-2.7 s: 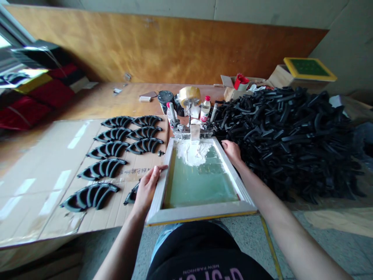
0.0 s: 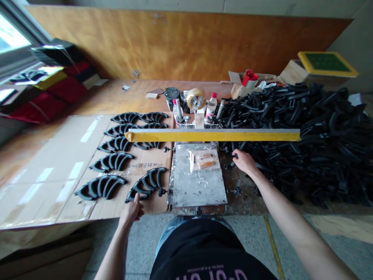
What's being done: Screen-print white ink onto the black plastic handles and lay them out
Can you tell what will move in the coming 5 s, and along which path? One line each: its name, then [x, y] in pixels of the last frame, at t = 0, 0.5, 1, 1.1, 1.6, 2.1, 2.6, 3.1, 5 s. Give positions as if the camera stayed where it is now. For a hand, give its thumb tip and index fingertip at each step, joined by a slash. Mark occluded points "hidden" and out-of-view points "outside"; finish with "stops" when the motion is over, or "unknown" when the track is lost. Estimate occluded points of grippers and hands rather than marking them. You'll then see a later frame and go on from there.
screen-printing frame with yellow edge: [209, 135] [209, 135] [203, 171] [203, 172] [202, 172] [202, 173] [209, 153] [226, 137] [226, 137]
small ink-stained squeegee: [199, 121] [199, 121] [199, 121] [199, 121] [203, 159] [203, 159] [200, 123] stops
nested bunch of black plastic handles: [152, 180] [152, 180] [152, 180] [152, 180] [152, 180] [152, 180] [152, 180] [152, 180] [143, 158]
black plastic handle: [136, 194] [135, 195] [133, 197] [133, 197] [133, 197] [133, 197] [133, 197] [133, 197] [131, 167]
black plastic handle: [234, 159] [201, 160] hidden hidden hidden hidden hidden [182, 169] hidden
left hand: [141, 192]/[143, 204] [156, 148]/[162, 153] [163, 162]/[171, 160] [171, 171]/[173, 166] [176, 175]/[173, 168] [176, 175]/[173, 168] [160, 144]/[168, 142] [175, 173]/[184, 176] [130, 168]/[135, 175]
right hand: [233, 159]/[231, 156] [204, 160]/[206, 154] [228, 142]/[226, 139] [224, 139]/[224, 132] [204, 158]/[202, 160] [202, 160]/[198, 159] [225, 135]/[224, 131] [189, 175]/[188, 173] [153, 165]/[156, 159]

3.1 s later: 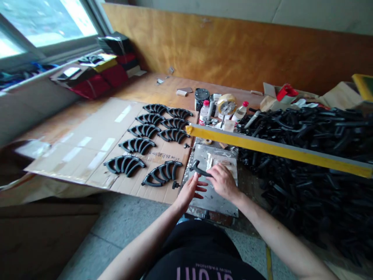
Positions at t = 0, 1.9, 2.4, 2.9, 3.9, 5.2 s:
screen-printing frame with yellow edge: [256, 145] [256, 145] [256, 145] [256, 145] [229, 145] hidden
nested bunch of black plastic handles: [165, 172] [164, 148] [169, 150] stops
black plastic handle: [150, 182] [151, 154] [156, 152] stops
black plastic handle: [201, 170] hidden [157, 176] stops
black plastic handle: hidden hidden hidden [277, 186] [218, 163] hidden
left hand: [196, 171]/[201, 177] [151, 155]/[154, 163] [157, 184]/[156, 188] [156, 176]/[154, 183] [189, 134]/[193, 133] unknown
right hand: [207, 177]/[206, 175] [171, 158]/[174, 153] [203, 164]/[200, 164] [282, 193]/[276, 188] [216, 166]/[216, 157] [240, 127]/[237, 127]

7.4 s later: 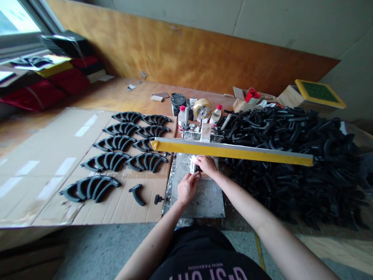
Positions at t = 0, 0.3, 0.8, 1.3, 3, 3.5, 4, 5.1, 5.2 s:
white wiping cloth: [195, 160] [200, 160] [195, 167] [194, 168] hidden [231, 141] hidden hidden hidden
black plastic handle: [198, 168] [200, 168] hidden hidden hidden hidden hidden [206, 192] [203, 187]
left hand: [197, 178]/[198, 173] [197, 179]/[198, 173] [196, 179]/[199, 174] [196, 179]/[198, 178] [195, 181]/[196, 183] [196, 182]/[195, 179] [196, 181]/[196, 183] [204, 177]/[206, 179] [195, 174]/[197, 179]
right hand: [195, 163]/[196, 166] [203, 158]/[201, 155] [197, 166]/[193, 165] [197, 165]/[196, 163] unknown

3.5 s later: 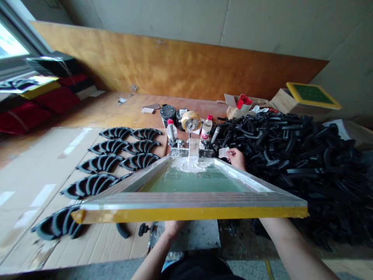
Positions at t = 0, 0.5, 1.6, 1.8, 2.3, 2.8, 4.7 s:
screen-printing frame with yellow edge: [192, 183] [192, 183] [192, 183] [192, 183] [192, 183] [192, 216] [201, 172]
black plastic handle: hidden hidden [192, 224] [191, 215] [192, 187] hidden [195, 188]
left hand: [187, 204]/[186, 200] [186, 203]/[188, 204] [188, 207]/[193, 205] [179, 202]/[184, 205] [149, 199]/[153, 194] [143, 199]/[156, 194] [138, 174]/[152, 165]
right hand: [225, 151]/[226, 151] [220, 171]/[215, 174] [199, 234]/[193, 226] [199, 217]/[195, 212] [193, 194]/[191, 184] [225, 169]/[222, 165] [214, 175]/[214, 170]

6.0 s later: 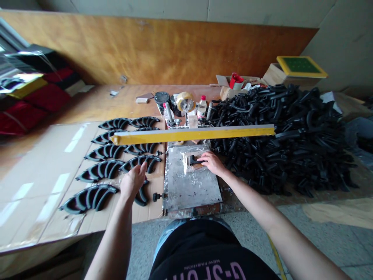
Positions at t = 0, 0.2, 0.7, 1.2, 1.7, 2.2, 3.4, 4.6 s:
screen-printing frame with yellow edge: [194, 135] [195, 134] [196, 173] [196, 173] [196, 174] [199, 152] [192, 140] [196, 174]
small ink-stained squeegee: [193, 122] [193, 122] [193, 122] [190, 152] [193, 160] [190, 123] stops
black plastic handle: [197, 161] [194, 161] hidden hidden hidden hidden [133, 198] [129, 196]
left hand: [146, 166]/[145, 174] [144, 140]/[154, 148] [157, 166]/[164, 165] [170, 177]/[166, 171] [170, 176]/[166, 171] [151, 147]/[158, 143] [137, 193]/[136, 198] [168, 175]/[165, 168]
right hand: [202, 163]/[197, 161] [196, 165]/[192, 160] [214, 142]/[214, 140] [193, 155]/[193, 156] [194, 163]/[191, 162] [217, 126]/[215, 123] [226, 163]/[224, 160] [204, 138]/[204, 127]

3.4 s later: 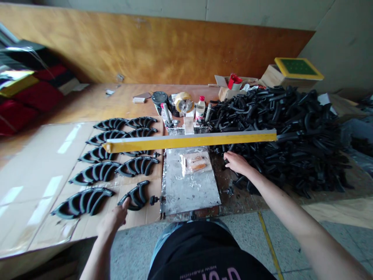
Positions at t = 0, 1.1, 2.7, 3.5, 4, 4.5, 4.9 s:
screen-printing frame with yellow edge: [190, 141] [194, 176] [199, 143] [199, 138] [199, 138] [196, 174] [195, 175]
small ink-stained squeegee: [189, 125] [189, 125] [189, 125] [189, 125] [189, 125] [189, 125] [191, 141]
black plastic handle: [226, 161] hidden [194, 162] [120, 208] stops
black plastic handle: hidden hidden hidden [224, 162] [190, 162] hidden hidden
left hand: [134, 196]/[133, 201] [166, 177]/[163, 170] [151, 143]/[160, 142] [125, 206]/[124, 220] [142, 155]/[147, 160] [149, 168]/[160, 167] [167, 182]/[164, 175]
right hand: [225, 164]/[222, 161] [203, 140]/[203, 128] [202, 161]/[201, 154] [227, 166]/[226, 164] [194, 166]/[189, 164] unknown

